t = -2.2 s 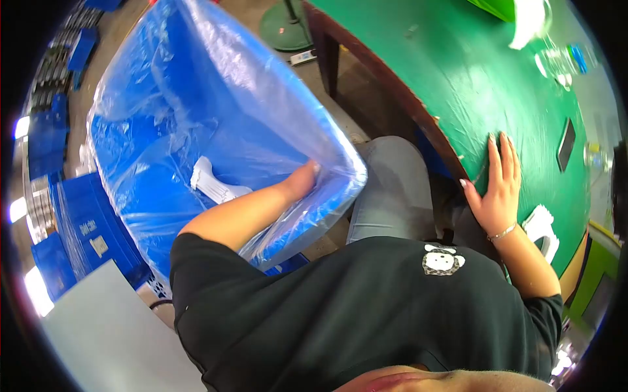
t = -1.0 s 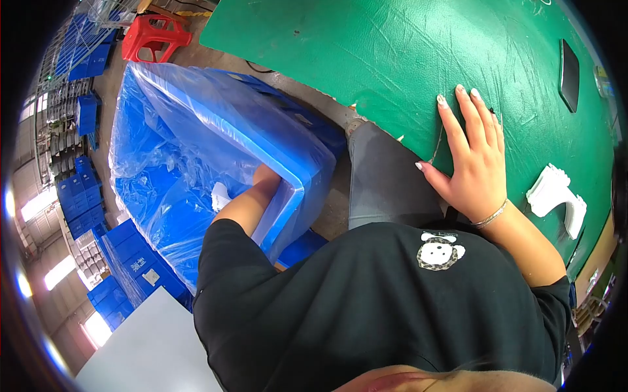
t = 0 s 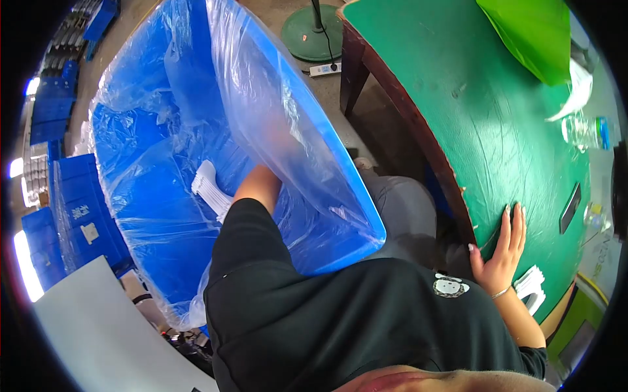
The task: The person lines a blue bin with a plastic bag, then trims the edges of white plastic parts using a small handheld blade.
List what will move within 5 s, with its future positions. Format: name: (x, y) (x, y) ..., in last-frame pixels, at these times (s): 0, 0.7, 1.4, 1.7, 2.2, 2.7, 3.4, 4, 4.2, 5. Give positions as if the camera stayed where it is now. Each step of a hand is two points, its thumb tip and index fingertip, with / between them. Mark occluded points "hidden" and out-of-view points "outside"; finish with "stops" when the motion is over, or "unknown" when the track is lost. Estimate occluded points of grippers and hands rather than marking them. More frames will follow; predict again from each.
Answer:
clear plastic bag liner: (221, 157) (229, 168) (243, 188) (243, 188) (243, 188) (235, 197) (265, 263) (291, 297) (284, 271) (308, 269)
bundle of white plastic parts: (211, 192) (211, 192) (219, 185) (207, 216) (212, 216) (213, 200) stops
left hand: (265, 123)/(249, 112) (283, 154)/(274, 139) (226, 182)/(198, 183) (210, 206)/(188, 188) (224, 215)/(199, 203) (274, 189)/(264, 174) (368, 259)/(372, 253) (372, 261)/(379, 262) (384, 247)/(395, 231) (404, 229)/(402, 227)

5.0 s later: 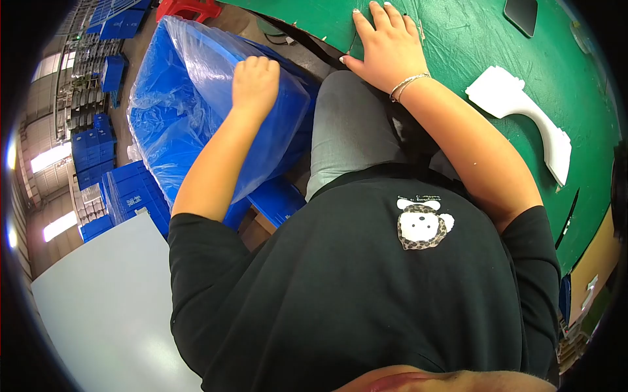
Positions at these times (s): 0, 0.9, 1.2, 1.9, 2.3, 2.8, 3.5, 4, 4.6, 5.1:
clear plastic bag liner: (206, 108) (203, 113) (196, 112) (194, 104) (200, 103) (206, 113) (200, 147) (229, 141) (215, 141) (207, 146)
left hand: (273, 72)/(271, 71) (253, 98)/(249, 93) (229, 88)/(227, 90) (261, 99)/(263, 91) (286, 104)/(287, 91) (274, 102)/(272, 86) (161, 200)/(160, 195) (245, 187)/(262, 180) (218, 211)/(216, 196) (199, 228)/(201, 213)
right hand: (352, 55)/(365, 10) (352, 55)/(366, 10) (351, 50)/(360, 8) (351, 52)/(353, 8) (348, 53)/(343, 8) (349, 52)/(338, 8) (344, 53)/(337, 13) (287, 120)/(290, 118) (250, 140)/(262, 147) (271, 86)/(267, 96)

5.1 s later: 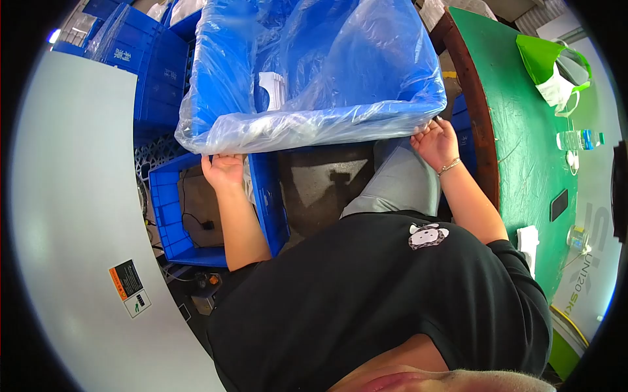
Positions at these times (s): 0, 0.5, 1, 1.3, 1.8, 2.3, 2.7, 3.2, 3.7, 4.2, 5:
clear plastic bag liner: (314, 83) (320, 75) (330, 71) (330, 71) (320, 49) (313, 55) (311, 58) (316, 39) stops
stack of white arched plastic parts: (529, 245) (529, 245) (529, 245) (529, 245) (529, 245) (529, 245) (529, 245) (529, 245) (531, 266) (529, 249) (536, 275)
left hand: (202, 152)/(215, 135) (184, 135)/(189, 132) (179, 144)/(179, 143) (329, 56)/(325, 26) (389, 117)/(386, 84) (382, 118)/(380, 94) (384, 115)/(381, 101) (392, 77)/(380, 73) (475, 124)/(475, 102) (525, 251)/(544, 235) (535, 258)/(555, 244)
right hand: (437, 117)/(427, 119) (446, 109)/(438, 114) (456, 113)/(448, 121) (493, 108)/(497, 109) (491, 118)/(512, 99) (491, 118)/(511, 97) (491, 118)/(511, 97) (495, 118)/(516, 101) (528, 252)/(539, 239) (530, 274)/(542, 269) (506, 327)/(510, 325)

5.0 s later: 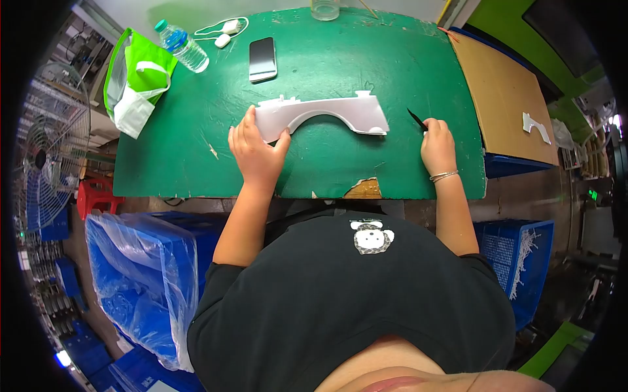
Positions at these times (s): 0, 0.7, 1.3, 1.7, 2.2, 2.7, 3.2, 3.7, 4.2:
white arched plastic part: (322, 106) (298, 149) (295, 183) (293, 186) (291, 193) (291, 193) (294, 206) (292, 201) (293, 215)
small black trimming blade: (422, 124) (379, 141) (314, 169) (323, 166) (307, 163) (310, 178) (313, 157) (313, 187) (315, 181)
left hand: (285, 130)/(253, 107) (250, 167)/(262, 146) (275, 188)/(290, 177) (275, 191)/(288, 183) (279, 201)/(287, 189) (277, 199)/(287, 189) (278, 215)/(290, 198) (277, 207)/(285, 196) (287, 230)/(298, 212)
right hand: (429, 131)/(427, 123) (372, 142)/(366, 141) (327, 171)/(311, 156) (321, 170)/(312, 159) (320, 168)/(308, 154) (318, 180)/(303, 166) (323, 163)/(312, 151) (320, 189)/(304, 181) (317, 182)/(310, 177)

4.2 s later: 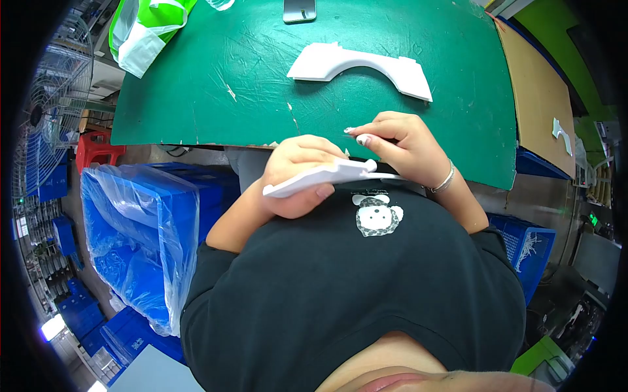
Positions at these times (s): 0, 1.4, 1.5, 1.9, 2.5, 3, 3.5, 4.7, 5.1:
white arched plastic part: (339, 172) (321, 176) (322, 178) (317, 182) (314, 106) (302, 107) (305, 120) (305, 139) (305, 142)
small black trimming blade: (365, 136) (363, 157) (362, 160) (359, 167) (422, 104) (412, 105) (413, 74) (397, 94) (410, 88)
left hand: (331, 192)/(343, 170) (316, 194)/(320, 170) (316, 199)/(320, 170) (315, 195)/(327, 179) (242, 136)/(264, 102) (230, 129)/(298, 83) (254, 118)/(286, 105) (267, 137)/(304, 130) (265, 147)/(306, 135)
right hand: (366, 137)/(356, 131) (360, 168)/(369, 161) (360, 170)/(371, 166) (352, 182)/(365, 180) (396, 110)/(398, 97) (392, 106)/(384, 94) (403, 75)/(392, 85) (389, 102)/(376, 109) (394, 95)/(395, 110)

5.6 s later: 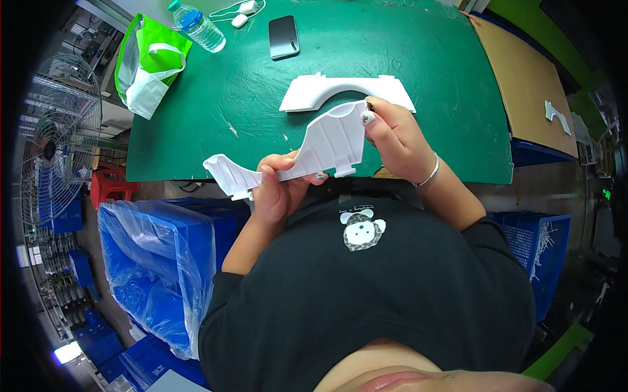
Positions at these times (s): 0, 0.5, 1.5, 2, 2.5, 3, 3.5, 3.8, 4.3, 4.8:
white arched plastic part: (294, 169) (295, 164) (304, 189) (292, 121) (303, 123) (304, 101) (327, 131) (331, 137) (234, 160) (262, 100)
small black trimming blade: (370, 108) (379, 112) (345, 133) (359, 98) (351, 100) (393, 85) (389, 96) (385, 108) (379, 105) (360, 127)
left hand: (259, 170)/(288, 161) (256, 167)/(287, 160) (332, 185)/(332, 162) (283, 116)/(316, 139) (295, 120)/(327, 151) (294, 121)/(302, 107) (302, 148)/(313, 117) (303, 152)/(315, 122) (215, 137)/(232, 160) (248, 119)/(288, 98)
right hand: (364, 118)/(366, 128) (366, 122)/(371, 131) (338, 136)/(350, 145) (333, 103)/(348, 100) (331, 108)/(339, 108) (366, 93)/(376, 103) (373, 105)/(382, 108) (377, 116)/(391, 122) (358, 118)/(368, 122) (334, 137)/(343, 139)

